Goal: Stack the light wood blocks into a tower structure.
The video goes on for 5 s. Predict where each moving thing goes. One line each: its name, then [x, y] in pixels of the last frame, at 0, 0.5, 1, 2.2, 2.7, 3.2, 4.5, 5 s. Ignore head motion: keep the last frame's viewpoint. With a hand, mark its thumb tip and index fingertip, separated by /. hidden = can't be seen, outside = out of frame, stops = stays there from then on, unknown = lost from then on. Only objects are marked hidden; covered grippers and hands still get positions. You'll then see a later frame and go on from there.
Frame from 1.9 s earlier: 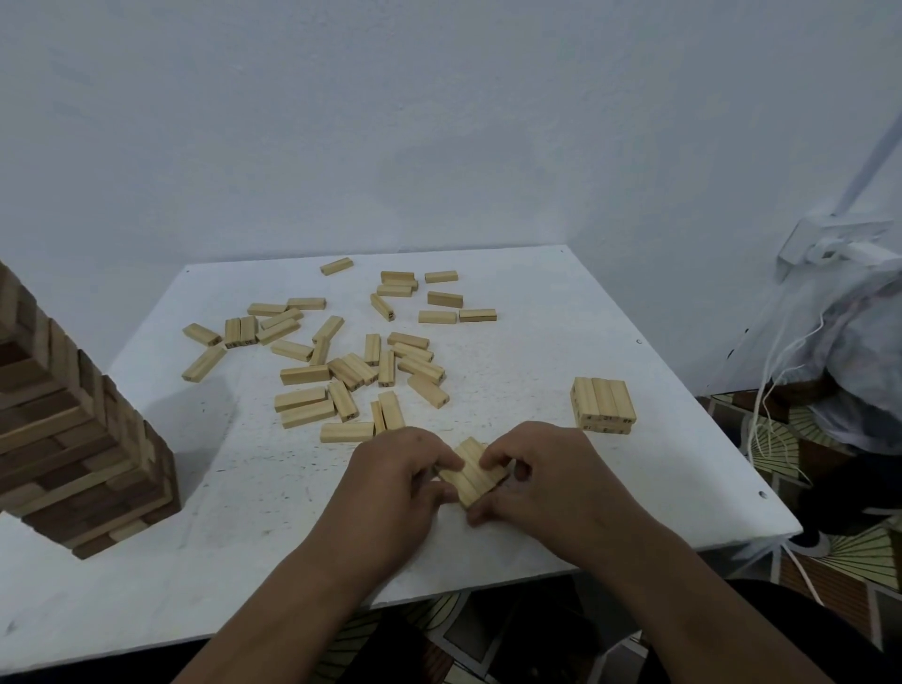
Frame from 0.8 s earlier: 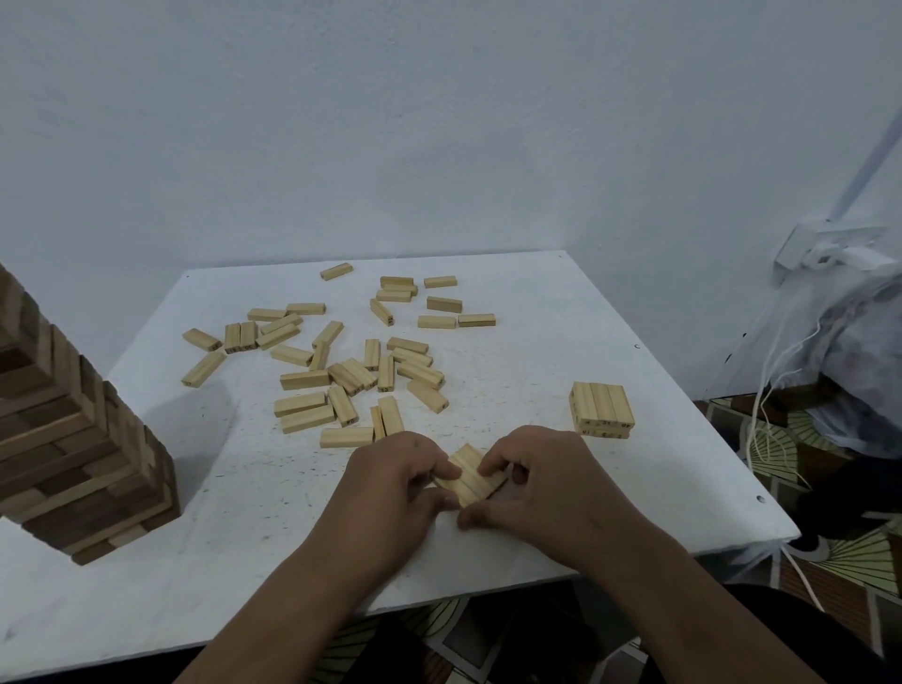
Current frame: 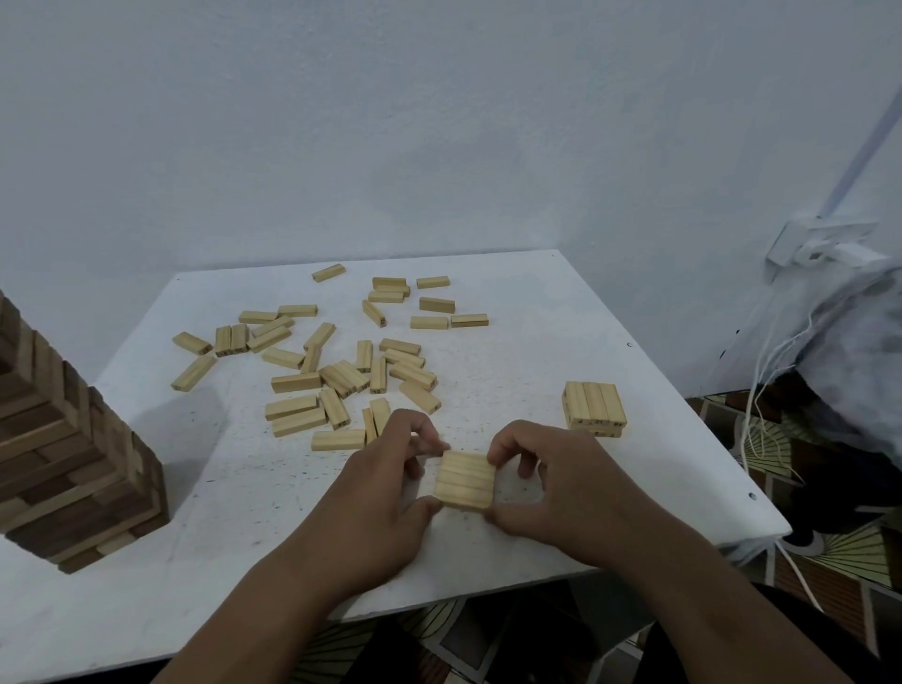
row of three light wood blocks: [465, 479] [535, 404] [588, 389] [588, 398] [601, 395] [601, 395] [601, 395] hidden
row of three light wood blocks: [378, 416] [378, 416] [378, 416] [378, 416] [378, 416] [378, 416] [458, 469] [549, 396]
left hand: [443, 499]/[441, 448] [508, 422]/[495, 371] [576, 404]/[558, 357] [575, 415]/[560, 356] [468, 415]/[477, 394] [361, 454]/[369, 427] [456, 496]/[447, 471] [548, 419]/[533, 367]
right hand: [485, 514]/[490, 468] [567, 435]/[589, 385] [621, 405]/[644, 367] [622, 420]/[643, 371] [506, 422]/[518, 372] [390, 447]/[380, 395] [460, 497]/[442, 427] [548, 421]/[551, 364]

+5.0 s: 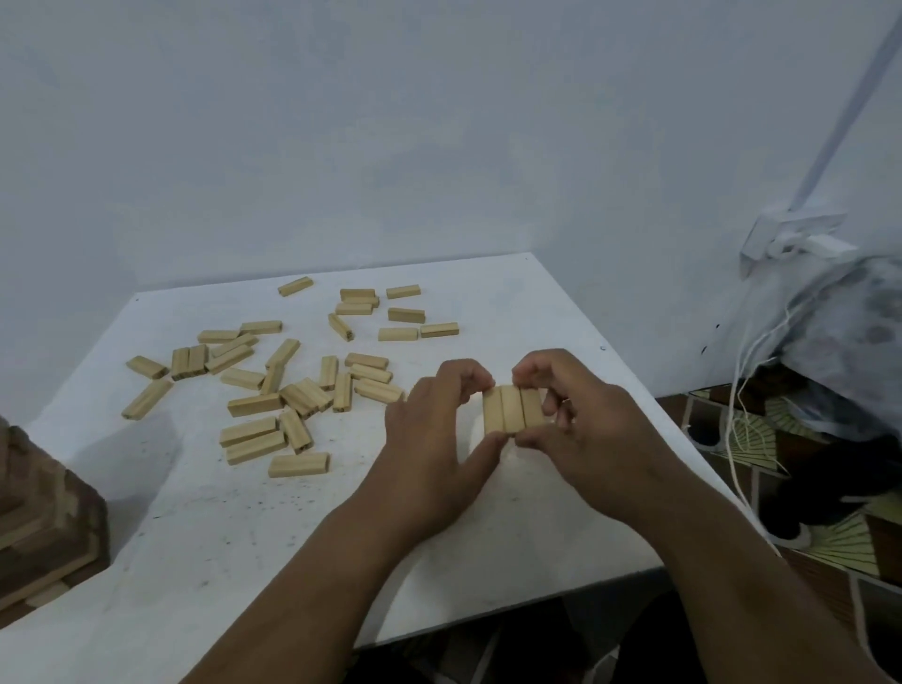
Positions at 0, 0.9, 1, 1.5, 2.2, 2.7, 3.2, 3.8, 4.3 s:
row of three light wood blocks: [513, 409] [567, 396] [568, 396] [569, 396] [561, 400] stops
row of three light wood blocks: hidden hidden hidden hidden [292, 464] [333, 469] [360, 466] [390, 497] [388, 493]
left hand: [511, 435]/[494, 380] [567, 415]/[539, 343] [567, 417]/[539, 342] [564, 417]/[530, 336] [304, 463]/[315, 454] [299, 486]/[323, 481] [327, 478]/[351, 483] [366, 507]/[382, 508] [373, 516]/[383, 498]
right hand: [513, 435]/[512, 377] [571, 421]/[573, 356] [570, 419]/[572, 354] [568, 414]/[571, 342] [365, 443]/[356, 395] [349, 451]/[360, 432] [370, 459]/[363, 465] [397, 526]/[402, 524] [397, 511]/[400, 513]

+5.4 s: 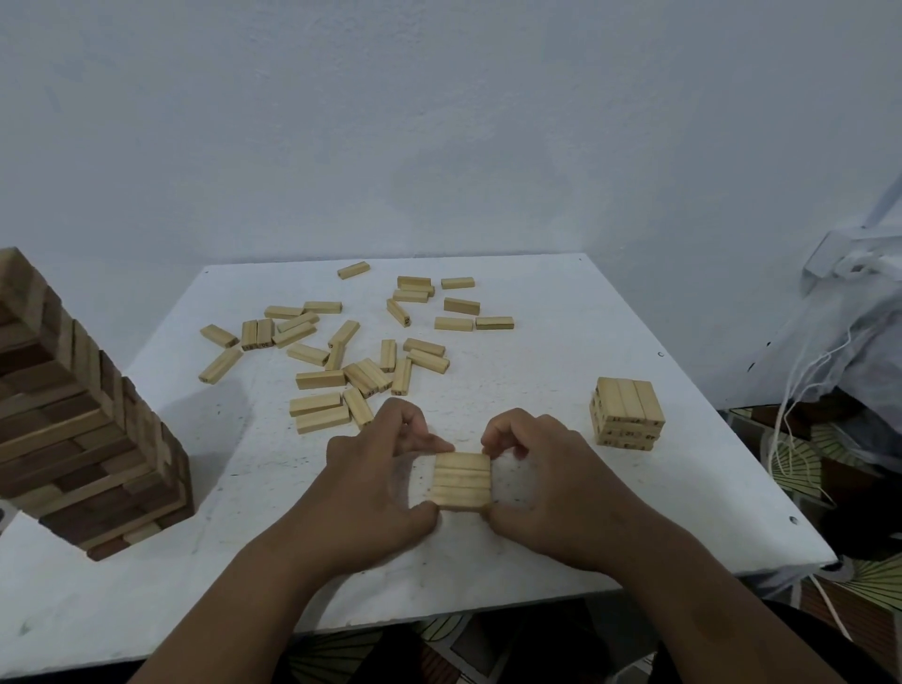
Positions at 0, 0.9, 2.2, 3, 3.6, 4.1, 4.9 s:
row of three light wood blocks: [461, 479] [644, 372] [638, 392] stops
row of three light wood blocks: [327, 412] [327, 412] [327, 412] [334, 413] [383, 442] [466, 478] [506, 425]
left hand: [437, 510]/[429, 443] [636, 387]/[592, 335] [628, 414]/[595, 347] [345, 418]/[353, 404] [349, 448]/[385, 445] [432, 472]/[460, 458] [510, 459]/[487, 386]
right hand: [477, 514]/[482, 448] [663, 396]/[697, 347] [647, 424]/[684, 363] [414, 443]/[403, 395] [395, 446]/[381, 414] [485, 503]/[466, 459] [508, 457]/[518, 381]

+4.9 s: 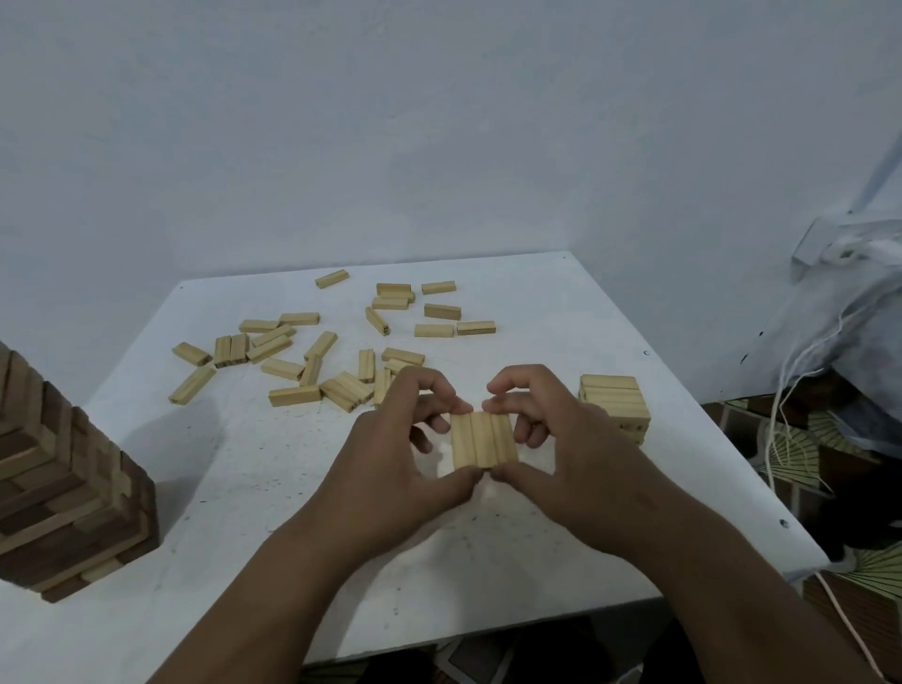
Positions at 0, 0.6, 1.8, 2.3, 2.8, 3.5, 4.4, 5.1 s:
row of three light wood blocks: [482, 439] [623, 382] [614, 392] stops
row of three light wood blocks: [354, 388] [354, 388] hidden [364, 389] [405, 438] [435, 469] [434, 470] [444, 478]
left hand: [486, 475]/[459, 400] [628, 414]/[597, 334] [399, 416]/[398, 378] [362, 426]/[363, 382] [382, 457]/[410, 442] [404, 474]/[432, 461] [421, 501]/[413, 483] [427, 481]/[436, 468]
right hand: [483, 473]/[489, 393] [630, 406]/[649, 324] [446, 409]/[446, 363] [376, 431]/[375, 378] [424, 457]/[414, 457] [442, 496]/[444, 483] [443, 500]/[446, 453] [452, 482]/[438, 460]

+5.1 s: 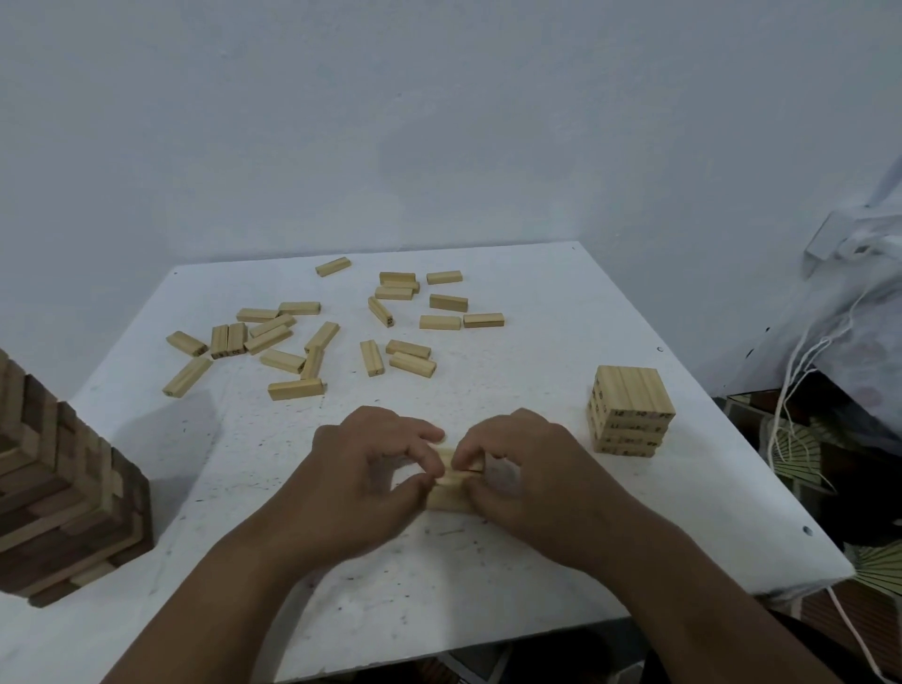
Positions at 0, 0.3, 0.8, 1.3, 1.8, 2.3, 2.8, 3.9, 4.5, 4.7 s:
row of three light wood blocks: [454, 479] [452, 479] [448, 481] [450, 481] [450, 480] [508, 388] [642, 360] [639, 381] stops
left hand: [436, 483]/[446, 469] [434, 501]/[441, 476] [425, 512]/[438, 443] [430, 508]/[437, 468] [431, 508]/[435, 467] [483, 423]/[429, 368] [626, 384]/[576, 333] [597, 405]/[563, 327] [329, 416]/[321, 368] [310, 417]/[315, 371]
right hand: [463, 484]/[447, 461] [461, 494]/[454, 441] [456, 513]/[453, 447] [460, 515]/[455, 445] [469, 521]/[462, 454] [536, 429]/[554, 344] [674, 389]/[724, 312] [662, 405]/[707, 331] [401, 404]/[388, 358] [409, 378]/[390, 342]

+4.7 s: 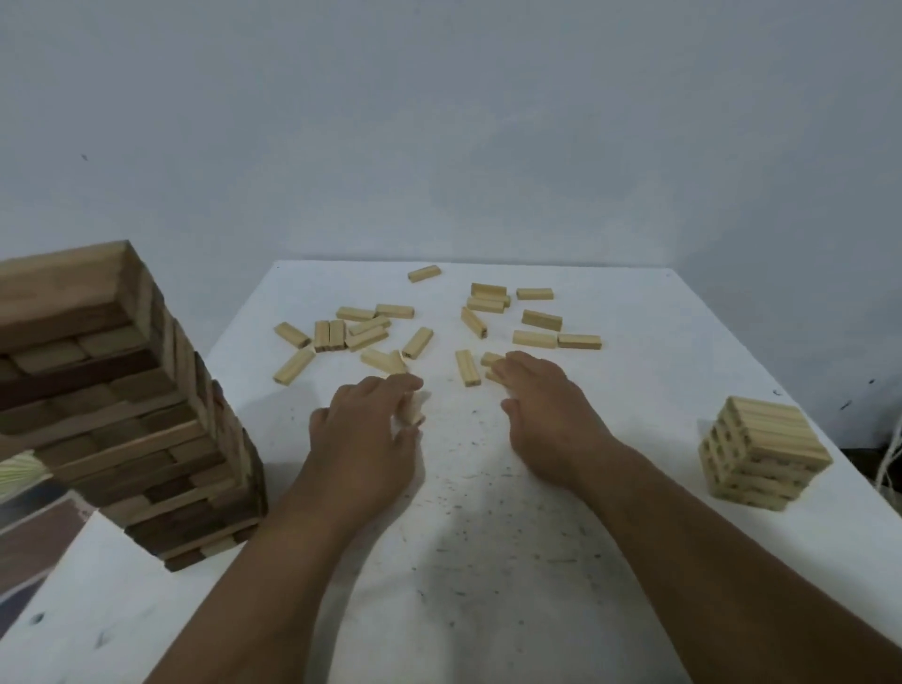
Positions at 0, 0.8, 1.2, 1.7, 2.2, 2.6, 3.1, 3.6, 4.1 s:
row of three light wood blocks: hidden [548, 542] [551, 545] [561, 542] [677, 442] [766, 410] [762, 418] [766, 419] [781, 419]
left hand: [415, 421]/[422, 375] [541, 566]/[554, 517] [553, 594]/[558, 546] [580, 590]/[572, 522] [698, 487]/[674, 398] [797, 449]/[765, 324] [802, 451]/[766, 323] [831, 455]/[769, 318] [598, 406]/[598, 362]
right hand: [510, 392]/[491, 354] [574, 580]/[565, 542] [567, 580]/[557, 552] [588, 586]/[584, 547] [703, 484]/[723, 415] [799, 429]/[869, 376] [805, 443]/[857, 382] [806, 442]/[854, 381] [640, 421]/[654, 370]

